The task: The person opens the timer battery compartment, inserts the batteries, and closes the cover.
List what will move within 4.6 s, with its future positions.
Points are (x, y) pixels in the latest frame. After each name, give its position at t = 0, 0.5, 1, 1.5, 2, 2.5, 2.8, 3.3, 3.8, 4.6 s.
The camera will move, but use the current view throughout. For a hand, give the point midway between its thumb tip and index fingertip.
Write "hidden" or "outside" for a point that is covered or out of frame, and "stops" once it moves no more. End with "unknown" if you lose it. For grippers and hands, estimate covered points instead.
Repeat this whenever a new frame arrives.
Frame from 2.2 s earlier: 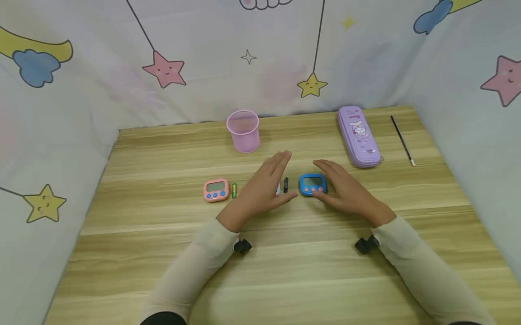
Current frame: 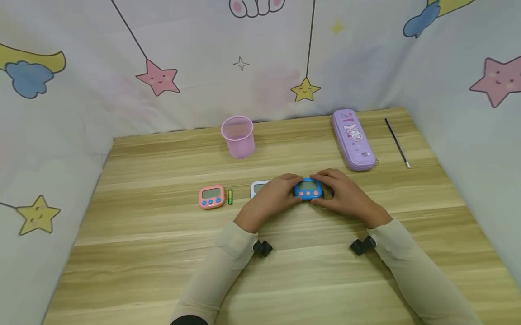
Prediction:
left hand: (298, 187) (297, 186) (292, 190) (292, 190) (294, 189) (293, 189) (292, 187) (292, 186) (290, 183) (286, 188)
right hand: (306, 189) (307, 187) (304, 190) (304, 190) (305, 188) (307, 182) stops

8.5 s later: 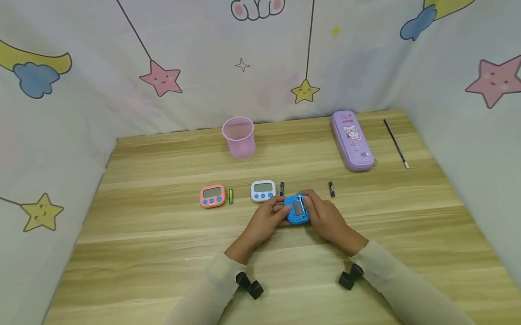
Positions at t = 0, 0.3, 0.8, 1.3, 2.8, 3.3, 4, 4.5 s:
right hand: (296, 196) (296, 195) (300, 197) (304, 201) (306, 206) (307, 205) stops

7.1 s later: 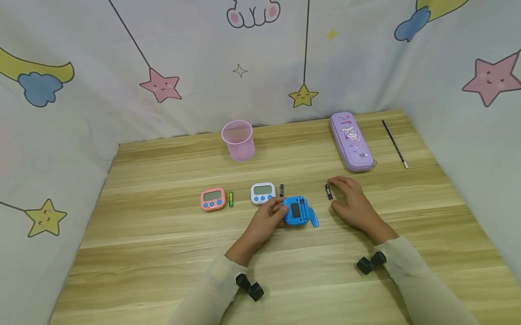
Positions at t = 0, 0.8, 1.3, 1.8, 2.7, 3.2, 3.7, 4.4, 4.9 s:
black battery: (329, 191) (325, 192) (322, 192) (318, 194) (308, 212) stops
right hand: (326, 190) (319, 191) (316, 192) (312, 194) (303, 211) stops

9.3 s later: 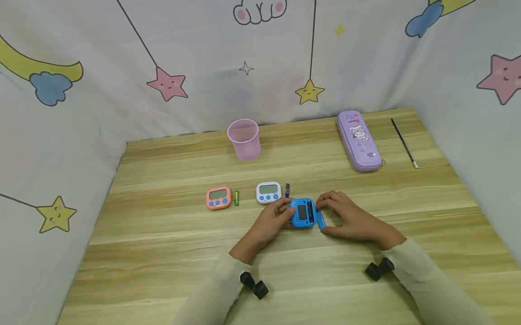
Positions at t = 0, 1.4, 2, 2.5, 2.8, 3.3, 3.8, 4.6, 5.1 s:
blue battery cover: (320, 219) (321, 203) (317, 204) (314, 209) stops
right hand: (313, 219) (315, 201) (312, 203) (307, 207) stops

